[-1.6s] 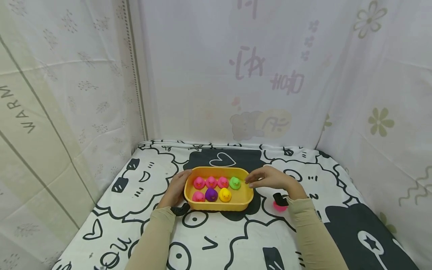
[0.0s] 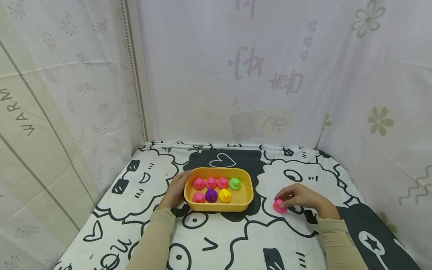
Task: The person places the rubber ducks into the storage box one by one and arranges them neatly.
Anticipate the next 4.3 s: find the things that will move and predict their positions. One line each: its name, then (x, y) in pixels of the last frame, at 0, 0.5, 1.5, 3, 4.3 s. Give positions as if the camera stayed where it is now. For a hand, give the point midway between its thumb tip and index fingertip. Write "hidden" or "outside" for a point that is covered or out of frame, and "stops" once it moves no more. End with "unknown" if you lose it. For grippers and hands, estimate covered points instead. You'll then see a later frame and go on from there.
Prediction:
pink rubber duck: (280, 205) (279, 204) (280, 202) (266, 190) (239, 196)
right hand: (274, 204) (274, 202) (276, 199) (262, 187) (232, 194)

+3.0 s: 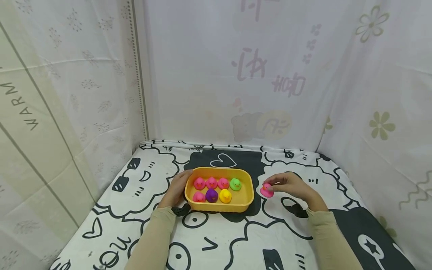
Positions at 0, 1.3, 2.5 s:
pink rubber duck: (267, 191) (240, 196) (239, 196)
right hand: (262, 188) (233, 194) (231, 197)

